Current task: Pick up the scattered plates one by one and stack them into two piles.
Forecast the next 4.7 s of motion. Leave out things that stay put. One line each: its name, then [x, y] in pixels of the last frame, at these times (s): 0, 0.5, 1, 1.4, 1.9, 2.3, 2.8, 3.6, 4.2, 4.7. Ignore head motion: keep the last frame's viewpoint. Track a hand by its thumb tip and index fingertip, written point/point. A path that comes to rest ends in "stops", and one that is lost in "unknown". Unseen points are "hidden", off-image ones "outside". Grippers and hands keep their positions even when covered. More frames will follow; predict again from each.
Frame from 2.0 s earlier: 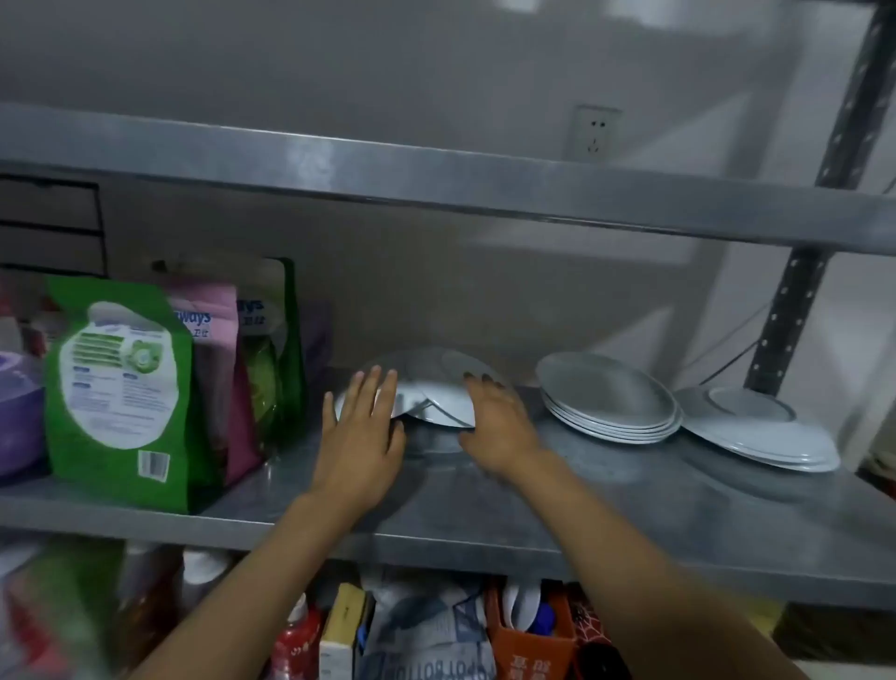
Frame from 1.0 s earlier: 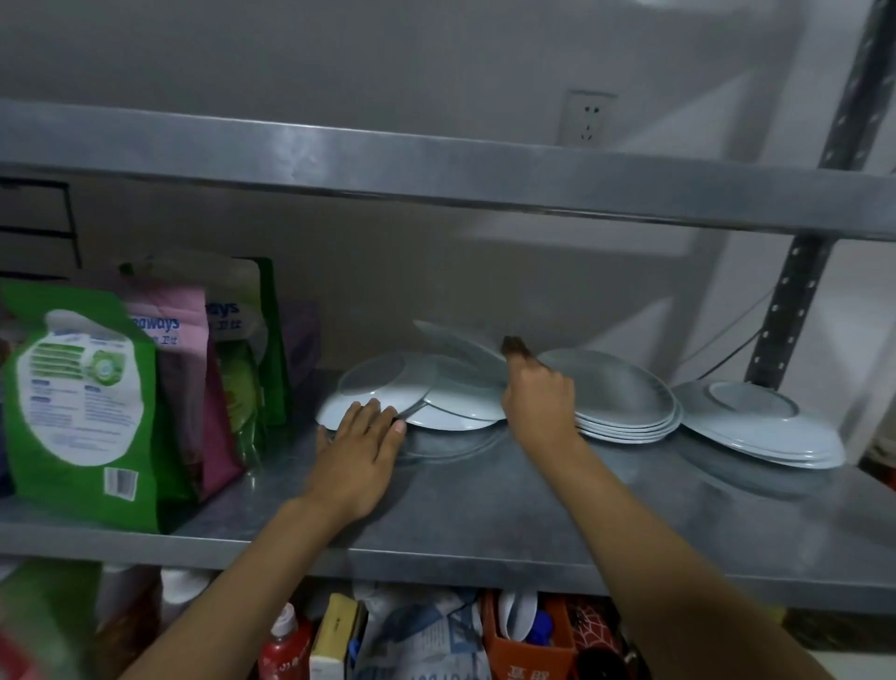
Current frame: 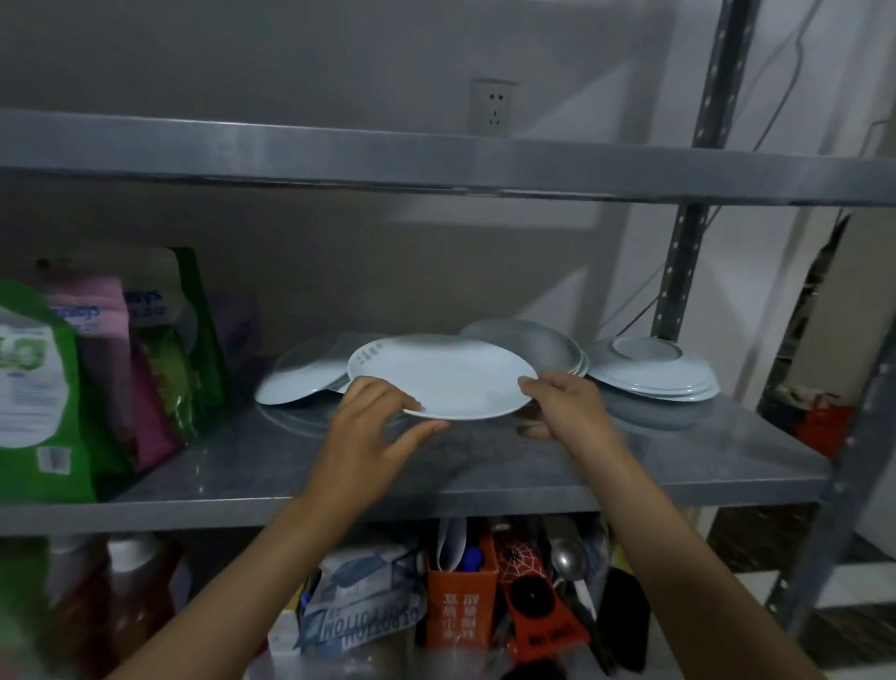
large white plate: [441, 376] [446, 455] [445, 452] stops
small white plate: [316, 365] [316, 365] [316, 365] [316, 365] [316, 365] [316, 365] [317, 368] [271, 316] [443, 338] [594, 413]
left hand: [439, 417]/[416, 412] [444, 507]/[419, 492] [445, 516]/[429, 490] [449, 504]/[431, 488] [360, 413]/[362, 412] [322, 415]/[312, 381] [309, 400]/[301, 371] [199, 322]/[206, 333] [380, 336]/[395, 350] [493, 385]/[494, 352]
right hand: [521, 384]/[516, 384] [533, 404]/[526, 407] [506, 407]/[500, 407] [484, 407]/[478, 395] [467, 402]/[462, 389] [404, 391]/[399, 375] [374, 385]/[369, 370] [331, 386]/[332, 361] [487, 386]/[466, 372] [639, 464]/[617, 447]

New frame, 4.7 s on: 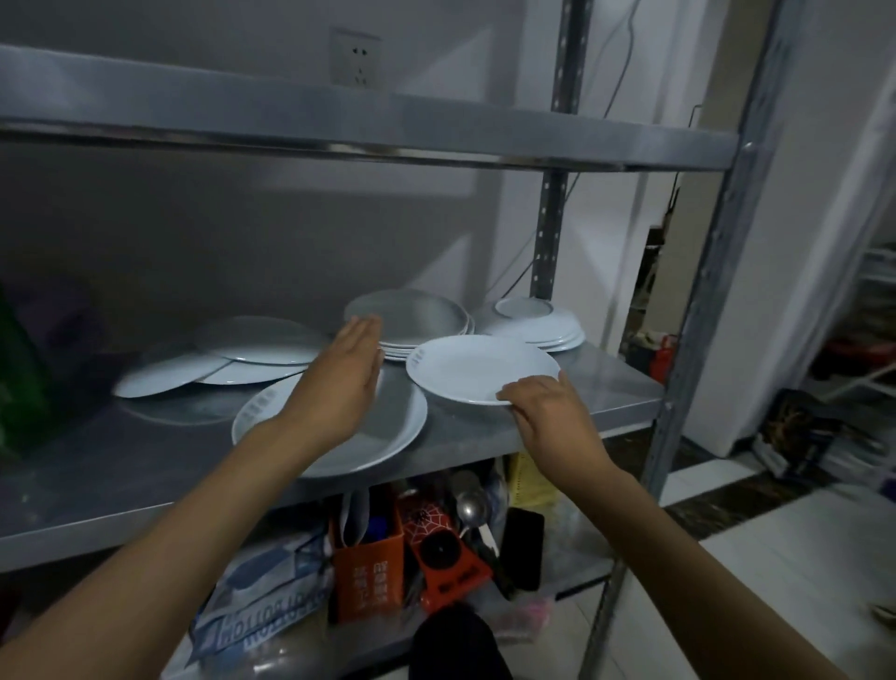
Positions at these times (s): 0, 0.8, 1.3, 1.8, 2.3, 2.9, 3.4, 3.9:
small white plate: [480, 369] [494, 391] [502, 392] stops
large white plate: [262, 339] [262, 339] [262, 339] [262, 339] [261, 341] [261, 344] [256, 318] [253, 271]
left hand: [375, 351]/[375, 318] [397, 376]/[416, 321] [314, 365]/[331, 316] [246, 368]/[258, 333] [264, 375]/[268, 338] [248, 366]/[274, 344] [220, 349]/[231, 336] [158, 275]/[159, 269]
right hand: [516, 408]/[498, 396] [536, 435]/[508, 387] [452, 395]/[417, 341] [355, 379]/[311, 340] [360, 380]/[327, 338] [364, 380]/[336, 347] [358, 381]/[333, 346] [316, 369]/[301, 338]

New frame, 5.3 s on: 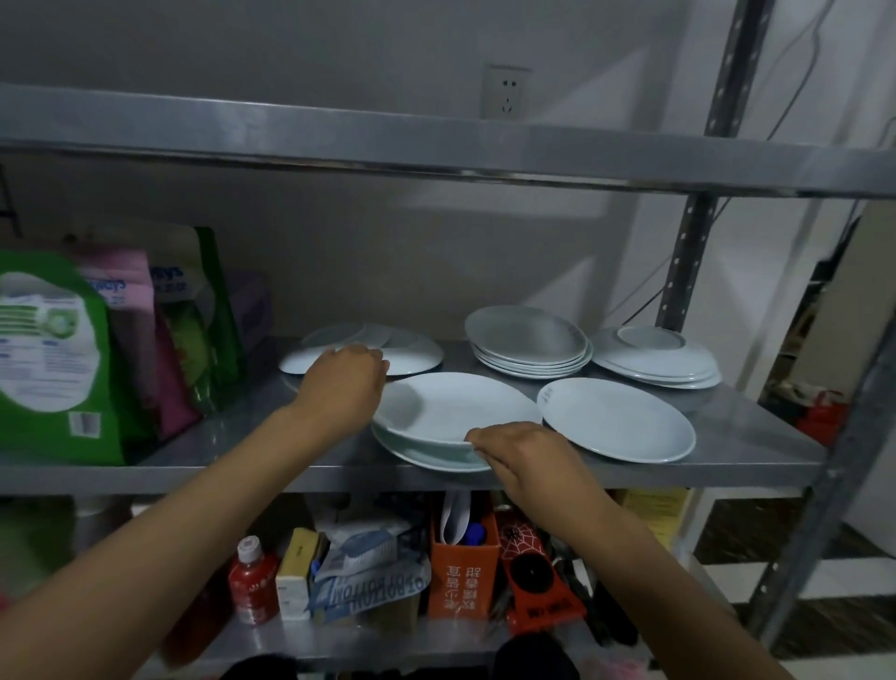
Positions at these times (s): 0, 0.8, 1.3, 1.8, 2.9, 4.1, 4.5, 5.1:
small white plate: [333, 346] [333, 346] [333, 346] [333, 339] [329, 273] [616, 402] [643, 421] [652, 424]
left hand: [379, 355]/[371, 369] [385, 368]/[378, 382] [359, 380]/[354, 352] [325, 385]/[322, 334] [278, 294]/[274, 315] [507, 346]/[492, 373] [525, 376]/[528, 363] [478, 356]/[491, 351]
right hand: [493, 457]/[473, 451] [508, 475]/[476, 441] [458, 385]/[436, 363] [406, 366]/[393, 351] [372, 356]/[363, 323] [654, 453]/[621, 435] [684, 484]/[648, 455] [597, 422]/[560, 369]

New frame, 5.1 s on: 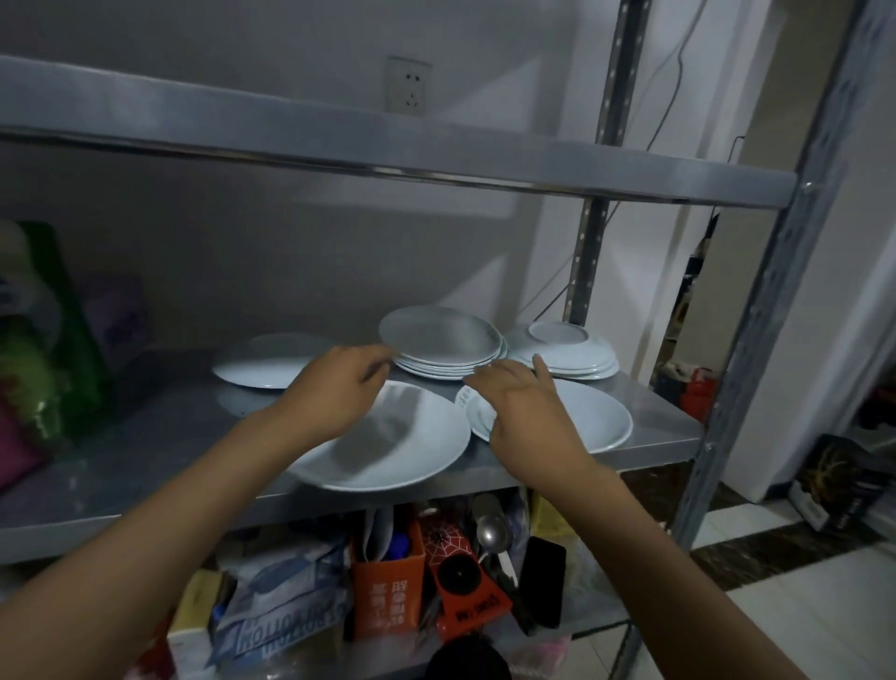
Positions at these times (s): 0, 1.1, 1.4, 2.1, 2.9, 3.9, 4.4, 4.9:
large white plate: [280, 362] [280, 362] [264, 354] [180, 296] [310, 316] [304, 415] stops
small white plate: hidden hidden [235, 350] [235, 350] [235, 350] [235, 350] [235, 350] [261, 348]
left hand: [381, 362]/[397, 356] [252, 386]/[259, 351] [246, 388]/[255, 350] [104, 328]/[114, 334] [251, 342]/[262, 339] [238, 434]/[243, 431] [208, 396]/[221, 450] [235, 396]/[241, 370]
right hand: [503, 421]/[466, 370] [375, 398]/[326, 375] [374, 396]/[332, 377] [357, 389]/[319, 368] [418, 333]/[406, 332] [415, 370]/[413, 384] [391, 367]/[376, 373] [347, 347]/[336, 348]

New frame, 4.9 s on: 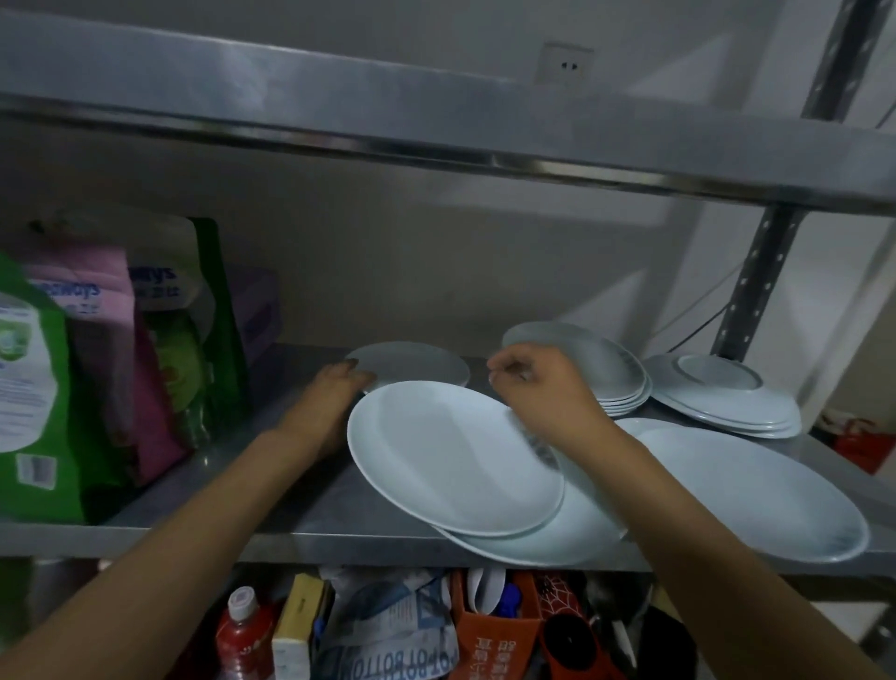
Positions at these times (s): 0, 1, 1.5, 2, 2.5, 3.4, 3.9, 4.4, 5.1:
small white plate: [407, 366] [434, 278] [672, 334] [736, 442] [717, 455] [715, 462] stops
large white plate: [577, 359] [577, 359] [577, 359] [577, 359] [577, 359] [577, 359] [582, 361] [589, 366] [597, 344]
left hand: [367, 407]/[373, 379] [374, 312]/[380, 307] [555, 363]/[565, 355] [631, 445]/[659, 438] [574, 420]/[607, 430] [562, 391]/[572, 378] [560, 404]/[564, 402] [563, 394]/[570, 382] [543, 378]/[551, 388]
right hand: [497, 374]/[485, 374] [536, 316]/[532, 307] [740, 363]/[704, 358] [815, 463]/[813, 475] [815, 462]/[816, 471] [695, 386]/[684, 378] [724, 392]/[706, 388] [729, 409]/[715, 408] [674, 394]/[660, 381]

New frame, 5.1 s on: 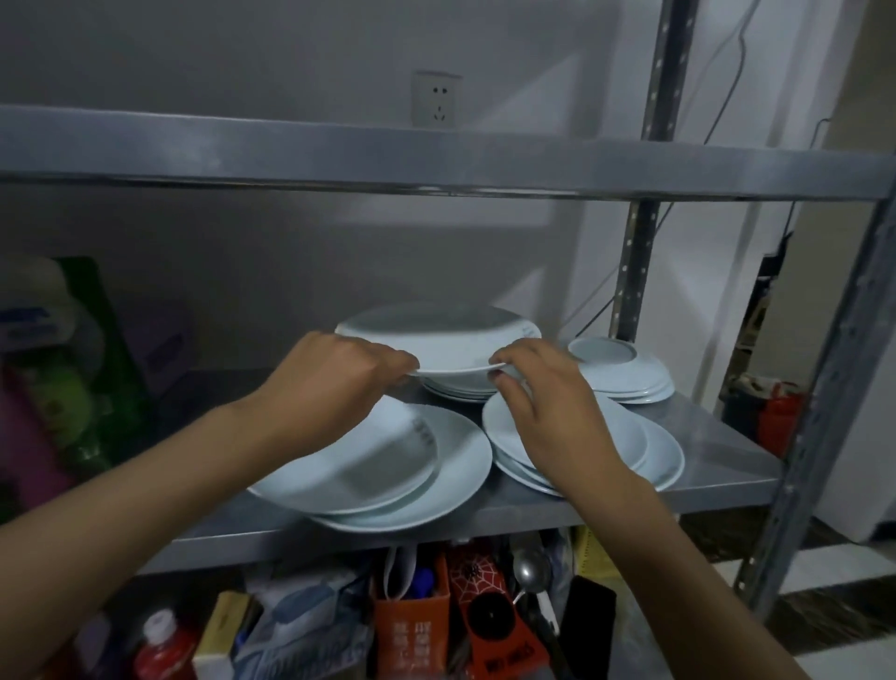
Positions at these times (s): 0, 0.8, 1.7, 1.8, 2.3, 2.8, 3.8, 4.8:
large white plate: [438, 338] [395, 451] [404, 452] stops
small white plate: [459, 383] [459, 383] [459, 383] [459, 383] [484, 357] [477, 359] [592, 340] [601, 441]
left hand: [384, 373]/[394, 382] [377, 422]/[397, 412] [431, 373]/[450, 370] [433, 373]/[454, 372] [457, 393]/[457, 398] [456, 381]/[460, 384] [515, 372]/[539, 374] [516, 380]/[526, 386]
right hand: [502, 374]/[493, 364] [467, 484]/[454, 471] [539, 396]/[511, 356] [539, 390]/[511, 353] [550, 379]/[529, 359] [578, 389]/[560, 375] [647, 385]/[643, 365] [657, 483]/[658, 443]

